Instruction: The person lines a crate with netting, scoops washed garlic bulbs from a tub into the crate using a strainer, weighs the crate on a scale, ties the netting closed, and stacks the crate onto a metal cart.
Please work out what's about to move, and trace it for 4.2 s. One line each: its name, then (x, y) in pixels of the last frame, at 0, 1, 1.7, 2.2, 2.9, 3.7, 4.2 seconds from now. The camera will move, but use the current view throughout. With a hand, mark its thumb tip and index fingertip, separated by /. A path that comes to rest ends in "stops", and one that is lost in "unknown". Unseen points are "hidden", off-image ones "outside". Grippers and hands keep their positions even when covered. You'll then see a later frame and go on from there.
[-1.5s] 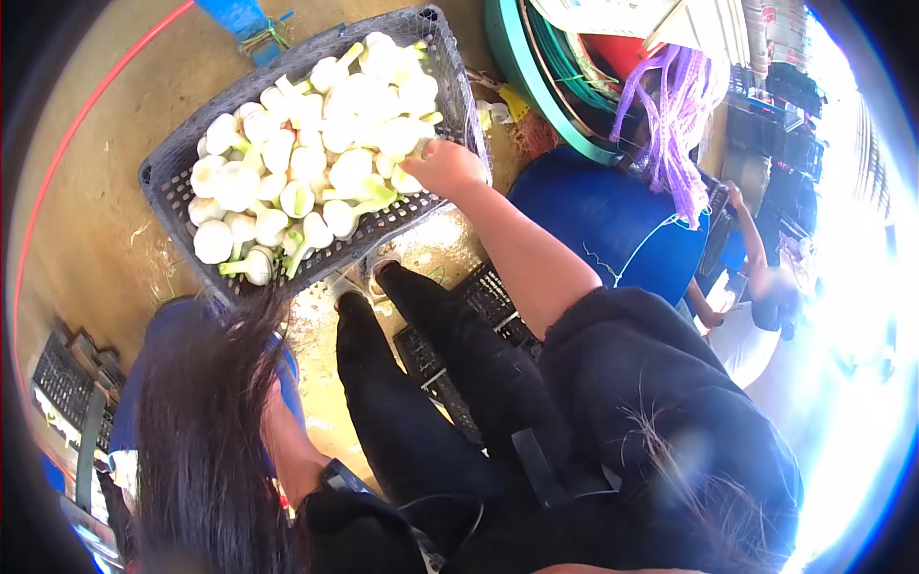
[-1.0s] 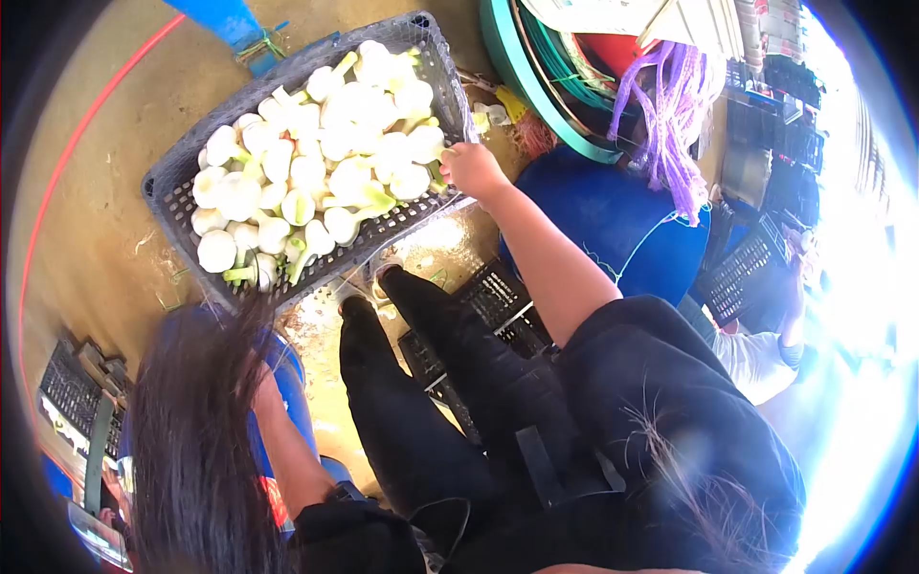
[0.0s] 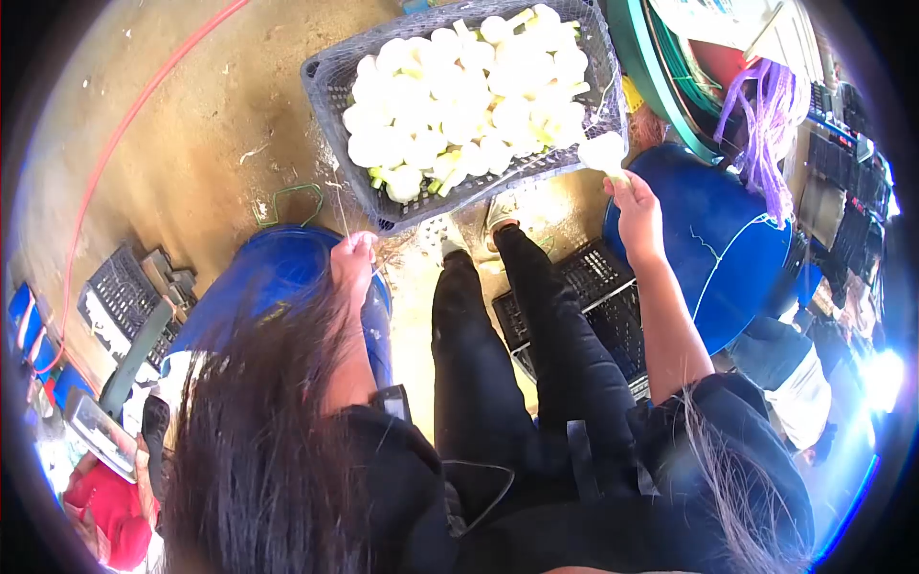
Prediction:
white garlic bulb: (603, 152) (628, 337) (694, 286) (666, 418) (646, 566) hidden hidden
left hand: (369, 232)/(377, 236) (357, 165)/(351, 159) (350, 194)/(340, 197) (383, 254)/(363, 245) (519, 222)/(477, 202) (309, 449)/(303, 441) (203, 383)/(185, 382)
right hand: (616, 176)/(610, 173) (630, 352)/(625, 349) (693, 310)/(685, 308) (668, 428)/(667, 423) (643, 535)/(629, 547) (589, 355)/(584, 340) (550, 352)/(548, 338)

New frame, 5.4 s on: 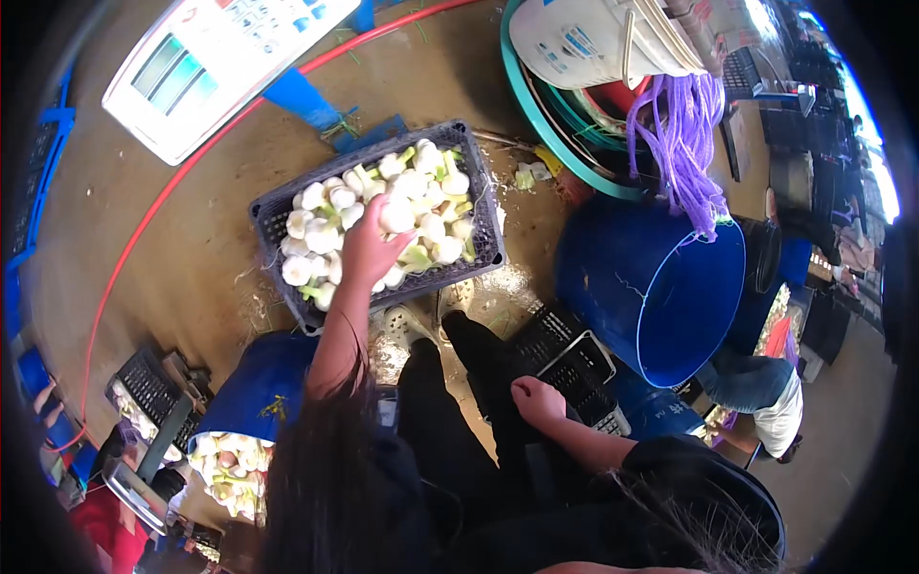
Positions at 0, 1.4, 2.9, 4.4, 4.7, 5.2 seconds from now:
white garlic bulb: (396, 215) (319, 234) hidden hidden hidden hidden
left hand: (411, 232)/(386, 194) (261, 308)/(267, 308) (440, 216)/(432, 187) (216, 192)/(222, 191) (269, 277)/(273, 273) (345, 237)/(327, 221)
right hand: (516, 386)/(516, 384) (454, 227)/(448, 200) (460, 281)/(464, 282) (489, 85)/(484, 91) (468, 195)/(461, 200) (454, 136)/(446, 119)

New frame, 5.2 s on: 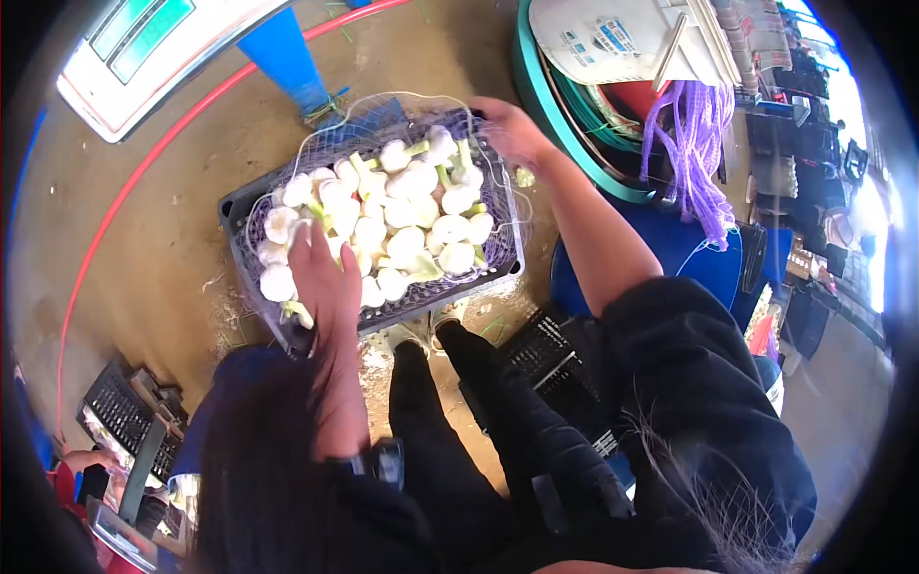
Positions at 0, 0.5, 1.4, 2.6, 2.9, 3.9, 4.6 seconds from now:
purple mesh bag of garlic: (376, 224) (440, 200) (351, 265) (363, 257) (376, 240) (357, 244) (365, 243)
left hand: (343, 244)/(321, 223) (419, 250)/(397, 217) outside (440, 279)/(468, 289) (386, 332)/(352, 308) (382, 257)/(387, 256) (382, 271)/(381, 262)
right hand: (481, 124)/(471, 103) (562, 272)/(557, 271) (491, 327)/(490, 335) (593, 362)/(586, 379) (419, 297)/(419, 275) (521, 311)/(523, 321) (575, 291)/(581, 304)

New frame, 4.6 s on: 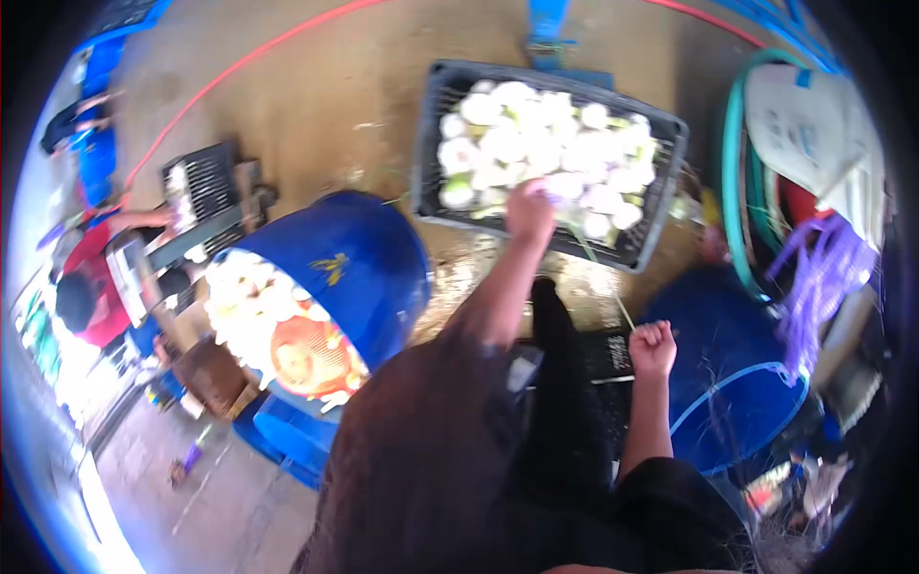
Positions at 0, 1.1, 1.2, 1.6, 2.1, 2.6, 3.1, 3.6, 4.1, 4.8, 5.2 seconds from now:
black plastic crate: (547, 162) (547, 162) (547, 162) (547, 162) (547, 162) (544, 161) (538, 163) (200, 32) hidden hidden hidden
purple mesh bag of garlic: (546, 159) (559, 167) (561, 169) (567, 169) (556, 156) (547, 145) (516, 131) hidden hidden hidden hidden
left hand: (540, 193)/(543, 185) (550, 189)/(552, 184) (547, 185)/(549, 181) (536, 184)/(528, 170) (412, 223)/(407, 219) (430, 136)/(412, 140) (419, 112)/(413, 126) (92, 132)/(102, 159) unknown
right hand: (668, 317)/(667, 330) (671, 284)/(671, 293) (671, 311)/(671, 330) (678, 307)/(663, 331) (638, 212)/(646, 200) (655, 176)/(666, 185) (670, 178)/(664, 195) outside unknown

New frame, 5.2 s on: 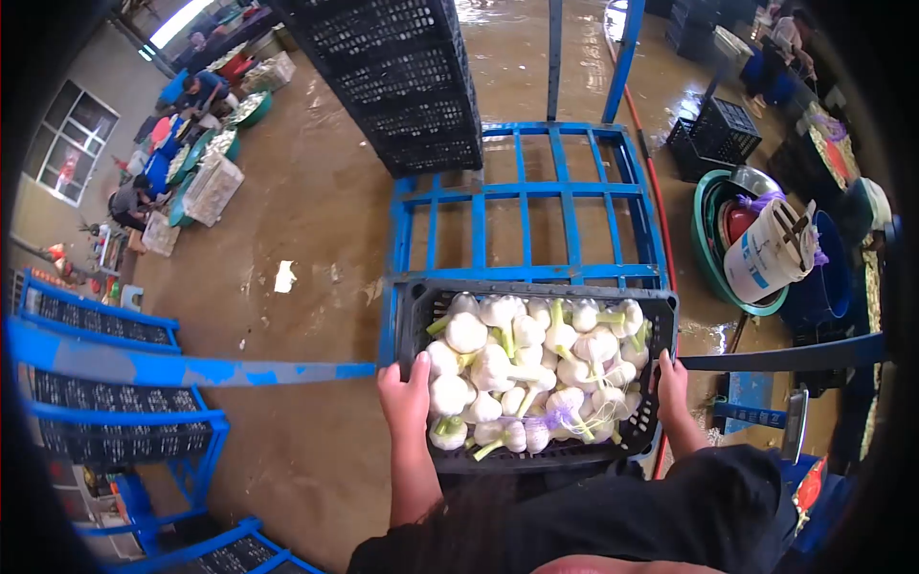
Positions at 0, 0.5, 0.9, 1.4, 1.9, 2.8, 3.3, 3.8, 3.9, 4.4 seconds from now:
black plastic crate: (534, 376) (499, 284) (426, 211) (427, 189) (427, 175) (456, 191) stops
purple mesh bag of garlic: (534, 376) (499, 277) (423, 203) (425, 184) (426, 167) (449, 182) stops
left hand: (421, 356)/(414, 370) (411, 235)/(409, 249) (358, 198)/(363, 208) (370, 175)/(377, 184) (384, 192)/(375, 191) (548, 360)/(540, 362) (722, 478)/(719, 468) (799, 505)/(799, 500) (814, 496)/(814, 491) unknown
right hand: (664, 348)/(659, 364) (614, 282)/(609, 295) (497, 182)/(494, 194) (477, 162)/(483, 172) (486, 216)/(501, 215) (567, 541)/(564, 541) outside (708, 566)/(702, 569) (742, 551)/(736, 554) (866, 422)/(863, 422)

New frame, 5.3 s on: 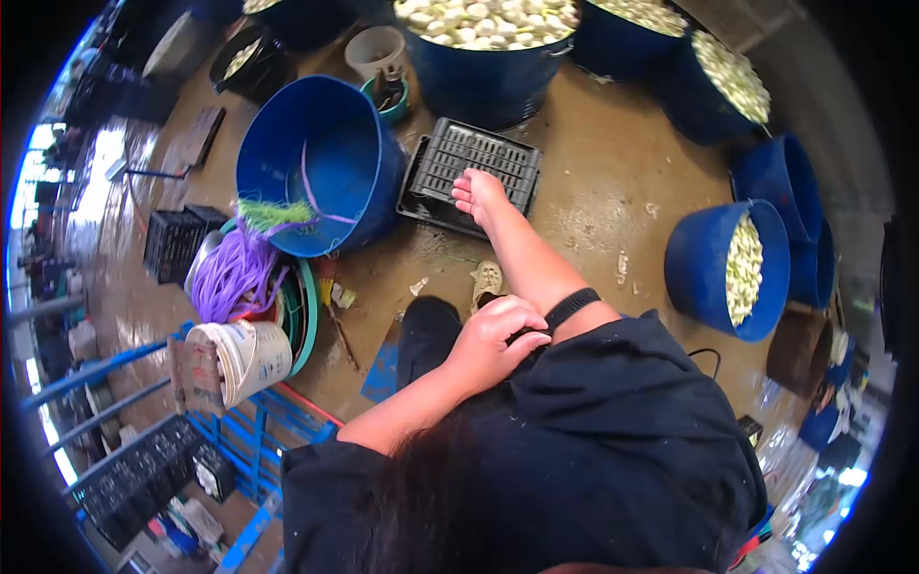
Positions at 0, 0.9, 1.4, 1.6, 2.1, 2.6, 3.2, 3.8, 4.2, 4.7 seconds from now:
empty black plastic crate: (477, 169) (491, 192) (528, 176) (498, 183) (474, 177) (472, 193) stops
empty purple mesh bag: (313, 201) (321, 200) (297, 162) (279, 146) (253, 129) (161, 186) (145, 244) (249, 118) (162, 170) (383, 124)
left hand: (542, 336)/(539, 321) (339, 203)/(340, 214) (309, 174)/(315, 176) (286, 156)/(291, 157) (246, 131)/(244, 123) (277, 139)/(283, 137) (233, 154)/(239, 147) (210, 157)/(211, 167) (179, 150)/(185, 148) (287, 117)/(272, 113)
right hand: (468, 168)/(462, 170) (490, 190)/(478, 190) (517, 95)/(509, 104) (432, 136)/(435, 150) (375, 185)/(383, 160) (379, 159)/(378, 156) (304, 190)/(304, 179) (547, 52)/(538, 42) (595, 177)/(598, 160) (506, 107)/(498, 101)

